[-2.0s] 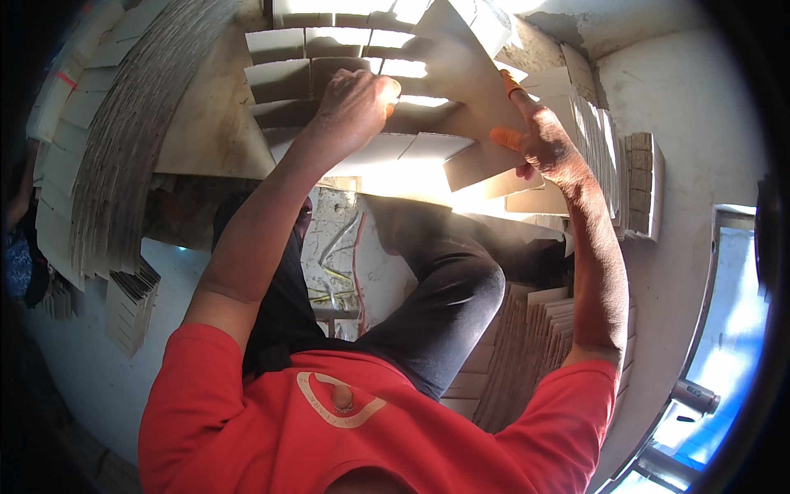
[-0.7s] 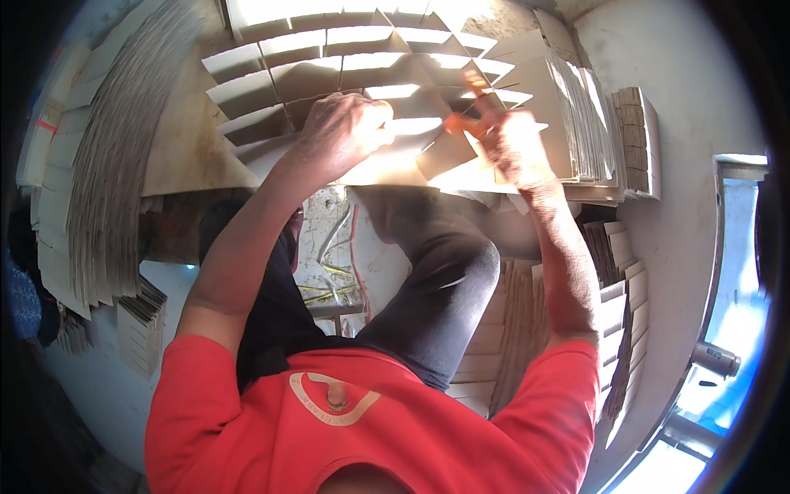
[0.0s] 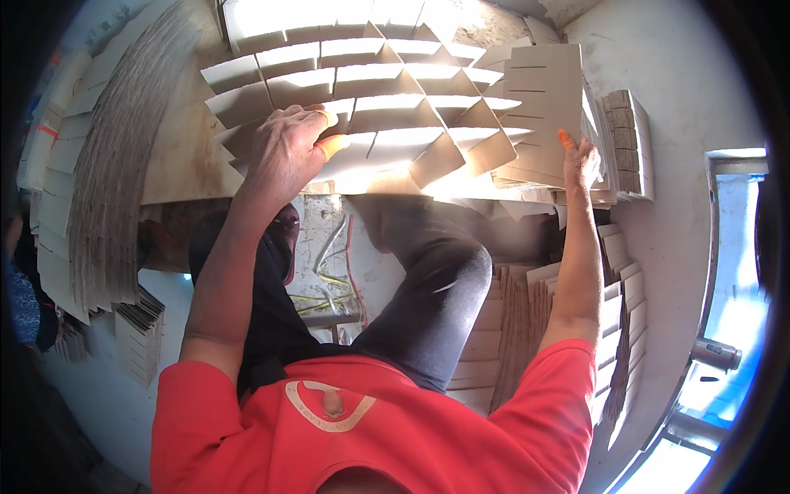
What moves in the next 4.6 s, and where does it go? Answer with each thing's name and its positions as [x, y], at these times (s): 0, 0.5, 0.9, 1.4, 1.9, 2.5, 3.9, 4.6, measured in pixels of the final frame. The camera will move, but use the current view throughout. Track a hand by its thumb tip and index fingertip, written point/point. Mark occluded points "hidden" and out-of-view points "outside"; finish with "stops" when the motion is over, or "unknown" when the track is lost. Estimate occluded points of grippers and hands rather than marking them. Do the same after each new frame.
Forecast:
cardboard partition grid: [364, 101] [350, 104] [307, 101] [304, 103] [303, 98] [314, 98] [356, 105] [274, 113]
short slotted cardboard divider: [546, 111] [575, 42] [423, 55] [420, 67] [401, 70] [366, 87] [360, 118] hidden
short slotted cardboard divider: hidden hidden hidden hidden hidden hidden [580, 55] [314, 67]
left hand: [338, 141]/[331, 119] [325, 161]/[321, 138] [327, 157]/[321, 149] [327, 152]/[323, 145] [329, 152]/[326, 144] [328, 146]/[322, 148] [290, 163]/[288, 131] [278, 159]/[276, 149]
right hand: [559, 130]/[574, 147] [609, 72]/[621, 62] [472, 60]/[490, 11] [465, 56]/[484, 9] [439, 64]/[439, 9] [395, 108]/[390, 55] [600, 100]/[614, 91] [361, 75]/[372, 10]

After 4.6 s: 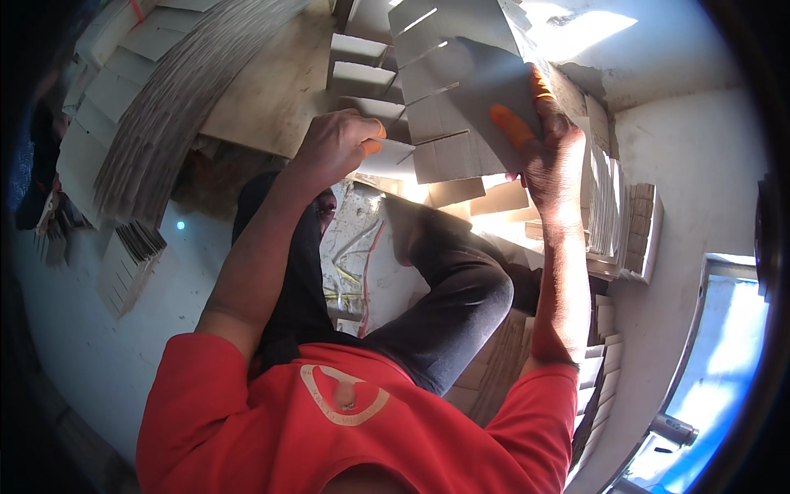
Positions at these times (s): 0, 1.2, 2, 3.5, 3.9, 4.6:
cardboard partition grid: [389, 105] [435, 115] [446, 115] [192, 63] [225, 51] hidden
short slotted cardboard divider: [463, 89] [405, 93] [408, 116] hidden hidden hidden
left hand: [376, 146]/[378, 136] [383, 141]/[385, 131] [393, 146]/[413, 103] [144, 71]/[143, 49] [199, 43]/[199, 25] [441, 52]/[445, 40]
right hand: [499, 114]/[522, 69] [425, 128]/[425, 116] [495, 85]/[520, 84] [590, 223]/[593, 220] [574, 196]/[593, 200] [608, 163]/[624, 160]

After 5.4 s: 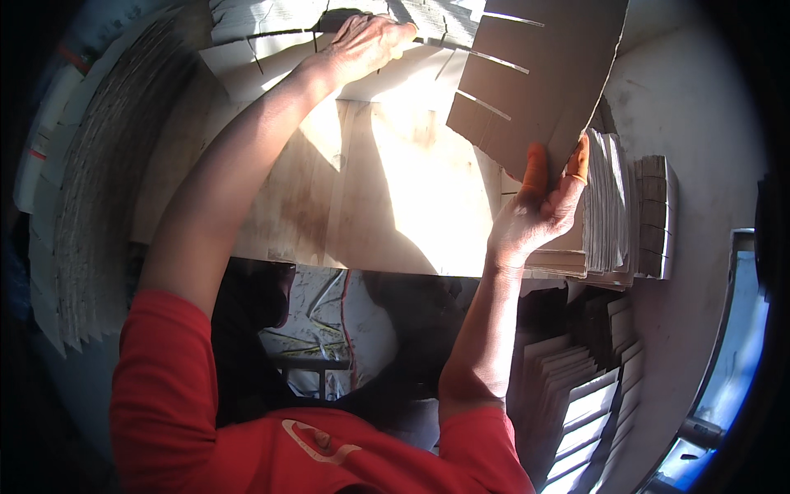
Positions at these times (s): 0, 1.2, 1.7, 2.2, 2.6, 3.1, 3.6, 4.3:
short slotted cardboard divider: [541, 74] [534, 75] [497, 71] [487, 74] [504, 72] [505, 59] stops
long slotted cardboard strip: [352, 43] [330, 92] [326, 110] [341, 118] [350, 125] [376, 156] [375, 171] [367, 175]
long slotted cardboard strip: hidden hidden hidden hidden hidden [331, 63] [342, 61] [346, 56]
left hand: [392, 47]/[392, 43] [393, 98]/[382, 93] [425, 115]/[410, 110] [430, 139]/[424, 128] [433, 160]/[432, 146] [409, 58]/[407, 27] [385, 42]/[390, 30] [394, 46]/[405, 46]
right hand: [559, 166]/[580, 135] [549, 166]/[584, 136] [498, 153]/[542, 122] [467, 152]/[528, 114] [474, 152]/[530, 115] [484, 155]/[531, 116] [492, 152]/[533, 115] [483, 153]/[535, 114]

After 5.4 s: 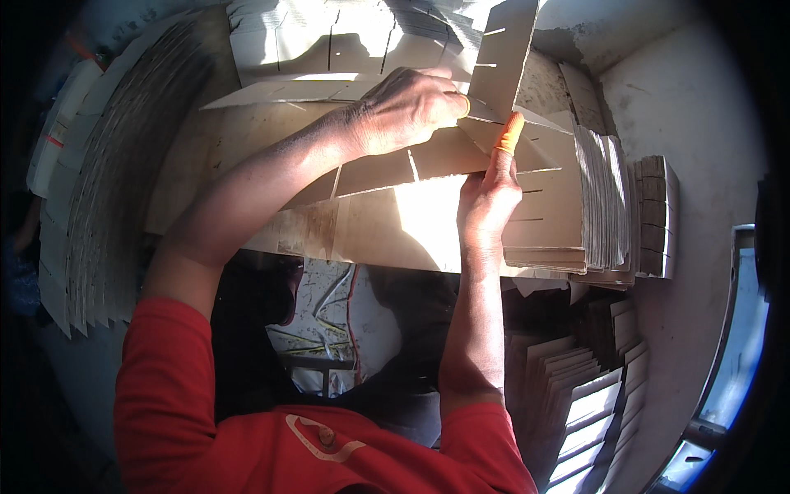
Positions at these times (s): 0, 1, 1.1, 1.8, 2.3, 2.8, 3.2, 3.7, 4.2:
short slotted cardboard divider: [502, 72] [489, 64] [490, 65] [486, 68] [485, 71] [484, 74] [491, 93] [485, 95] [480, 94]
long slotted cardboard strip: [377, 173] [385, 179] [383, 180] [382, 180] [379, 182] [378, 189] [380, 184] [381, 186] [379, 195]
long slotted cardboard strip: [358, 90] [383, 132] [382, 133] [381, 136] [377, 138] [377, 144] stops
long slotted cardboard strip: [352, 43] [353, 67] [352, 67] [350, 61] [359, 74] [364, 70] [375, 76] [380, 115] [382, 111]
left hand: [442, 122]/[440, 114] [393, 43]/[399, 38] [394, 46]/[398, 41] [412, 44]/[415, 44] [415, 54]/[412, 52] [402, 52]/[411, 48] [430, 73]/[433, 73] [423, 53]/[407, 23] [395, 37]/[402, 31]
right hand: [482, 163]/[518, 119] [481, 164]/[513, 117] [481, 174]/[514, 119] [481, 165]/[514, 117] [480, 161]/[513, 118] [484, 169]/[513, 122] [480, 177]/[507, 125] [482, 186]/[509, 135] [480, 185]/[507, 133]

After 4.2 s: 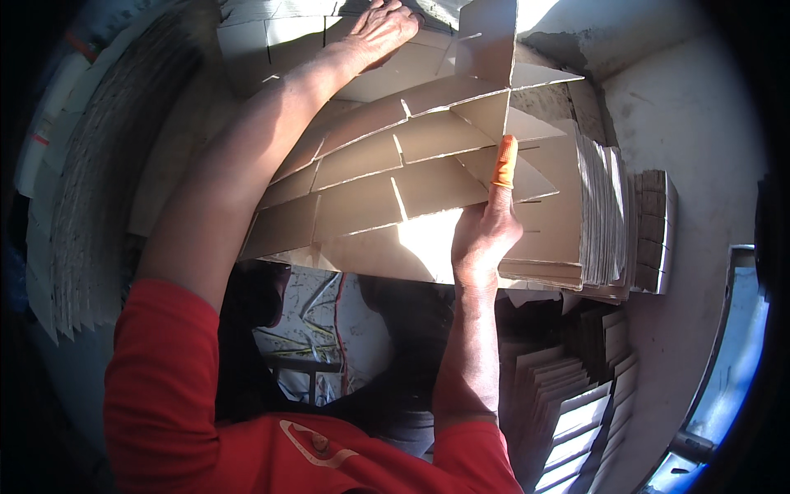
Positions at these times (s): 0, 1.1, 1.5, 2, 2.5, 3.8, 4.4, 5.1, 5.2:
short slotted cardboard divider: [484, 99] [479, 106] [460, 140] [447, 145] [448, 156] [469, 203] [460, 211] hidden hidden
long slotted cardboard strip: [370, 204] [367, 210] [350, 244] [337, 251] [333, 241] [341, 254] [335, 268] [329, 246] [329, 242]
long slotted cardboard strip: [373, 153] [367, 158] [348, 192] [334, 201] [330, 197] [337, 202] [326, 216] [308, 192] [308, 188]
long slotted cardboard strip: [377, 115] [373, 122] [354, 157] [338, 168] [328, 163] [339, 155] [308, 161] [284, 146] [284, 142]
long slotted cardboard strip: [346, 59] [341, 56] [315, 88] [305, 109] [311, 99] [335, 103] [302, 108] [263, 102] [263, 100]
short slotted cardboard divider: hidden hidden hidden hidden hidden hidden [625, 154] [459, 165] [447, 160]
left hand: [395, 33]/[403, 26] [411, 39]/[414, 38] [422, 74]/[394, 80] [395, 85]/[378, 94] [375, 99]/[378, 89] [291, 135]/[287, 132] [304, 254]/[302, 218] [295, 234]/[290, 225] [298, 232]/[292, 223]
right hand: [478, 196]/[510, 144] [484, 207]/[503, 153] [474, 239]/[483, 197] [465, 240]/[473, 214] [468, 234]/[464, 187] [568, 222]/[587, 214] [635, 215]/[645, 205] [542, 220]/[567, 151] [531, 216]/[554, 148]

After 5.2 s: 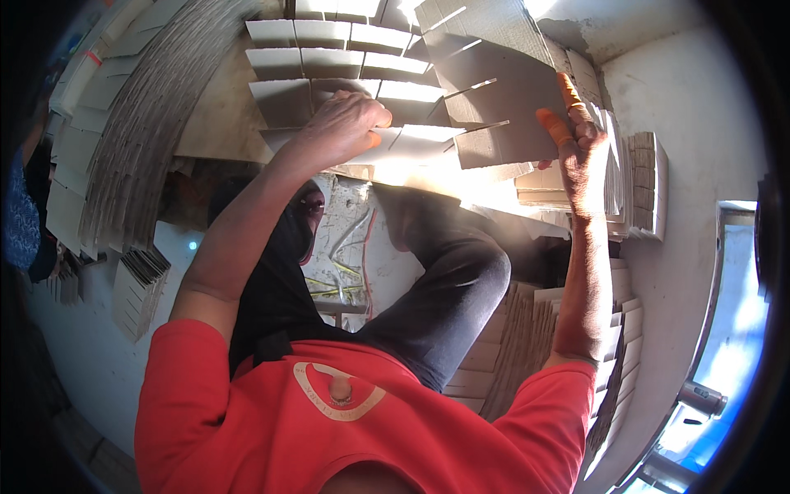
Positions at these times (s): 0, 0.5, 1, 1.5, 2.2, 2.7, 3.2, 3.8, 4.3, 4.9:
long slotted cardboard strip: [383, 101] [385, 101] [382, 93] [381, 95] [390, 104] [388, 110] [389, 117] [400, 114] [382, 113] [375, 115]
long slotted cardboard strip: [368, 65] [366, 65] [365, 61] [365, 64] [381, 73] [380, 76] [381, 86] [392, 83] [369, 83] [359, 84]
long slotted cardboard strip: [352, 35] [351, 36] [352, 33] [352, 36] [378, 45] [377, 50] [378, 57] [390, 58] [362, 56] [349, 58]
short slotted cardboard divider: [494, 80] [489, 80] [456, 81] [451, 86] [462, 97] [447, 117] [446, 108] [456, 120] [447, 109] [445, 109]
left hand: [369, 137]/[365, 129] [377, 136]/[373, 129] [377, 132]/[374, 126] [378, 134]/[376, 125] [423, 122]/[420, 120] [423, 124]/[419, 123] [449, 159]/[463, 107] [352, 128]/[354, 84] [343, 146]/[334, 111] [345, 146]/[344, 123]
right hand: [549, 115]/[559, 76] [543, 104]/[547, 67] [483, 119]/[485, 75] [481, 121]/[471, 65] [456, 155]/[484, 161] [450, 171]/[465, 154] [547, 177]/[546, 173] [579, 167]/[586, 167] [574, 163]/[588, 168] [626, 146]/[620, 163]

